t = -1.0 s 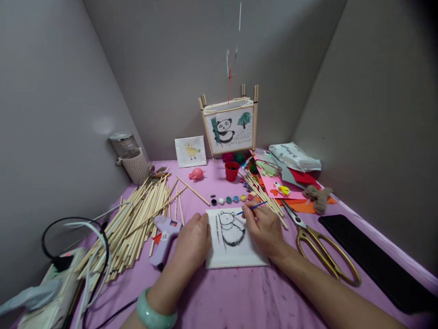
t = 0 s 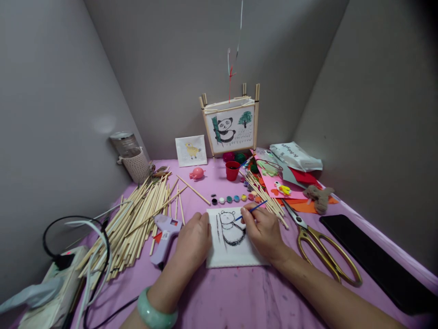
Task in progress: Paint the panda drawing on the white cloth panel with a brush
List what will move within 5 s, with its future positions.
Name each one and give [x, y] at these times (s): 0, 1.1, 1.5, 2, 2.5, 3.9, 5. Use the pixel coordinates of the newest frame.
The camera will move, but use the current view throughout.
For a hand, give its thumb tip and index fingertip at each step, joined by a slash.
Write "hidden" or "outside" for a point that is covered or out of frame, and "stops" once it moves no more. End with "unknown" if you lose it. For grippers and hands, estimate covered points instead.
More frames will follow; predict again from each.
right hand: [244, 209]/[243, 221] [238, 212]/[236, 220] [239, 213]/[237, 223] [239, 213]/[238, 225] [247, 206]/[244, 211] [247, 210]/[245, 217] [244, 213]/[242, 219]

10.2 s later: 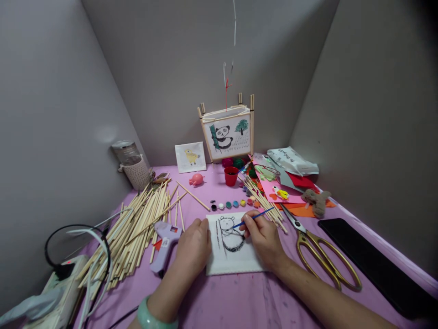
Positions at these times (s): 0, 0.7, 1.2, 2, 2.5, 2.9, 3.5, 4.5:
right hand: [246, 215]/[243, 222] [246, 215]/[244, 221] [244, 216]/[242, 222] [244, 217]/[242, 224] [247, 216]/[244, 223] [248, 216]/[245, 223] [243, 224]/[238, 231] [239, 211]/[235, 214]

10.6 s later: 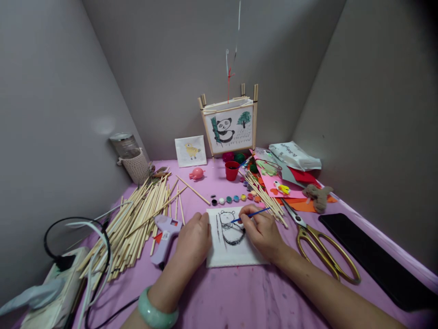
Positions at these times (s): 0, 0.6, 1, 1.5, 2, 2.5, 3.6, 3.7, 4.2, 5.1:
thin blue paintbrush: [248, 216] [252, 214] [255, 211] [253, 211] [253, 210] [249, 201] [249, 198] [252, 203] [254, 209] [253, 209]
right hand: [244, 215]/[241, 221] [248, 213]/[245, 220] [249, 209]/[245, 214] [247, 211]/[244, 210] [247, 211]/[244, 208] [240, 201]/[237, 202] [244, 195]/[242, 201] [248, 198]/[247, 204] [249, 204]/[248, 214] [247, 206]/[245, 214]

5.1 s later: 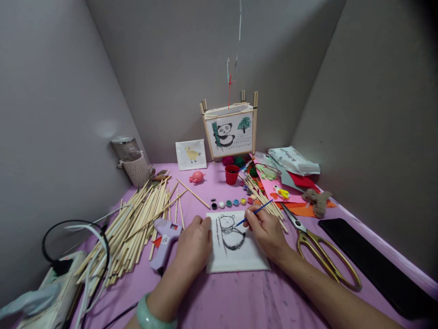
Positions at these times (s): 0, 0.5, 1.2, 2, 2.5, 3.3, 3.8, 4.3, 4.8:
thin blue paintbrush: [253, 214] [251, 212] [251, 214] [227, 197] [241, 194] [252, 211] [251, 212] [252, 211] [248, 213]
right hand: [247, 210]/[246, 219] [245, 209]/[245, 217] [245, 212]/[244, 222] [224, 195]/[222, 200] [239, 191]/[238, 196] [246, 205]/[247, 215] [246, 206]/[246, 216] [246, 207]/[246, 215] [243, 209]/[241, 216]

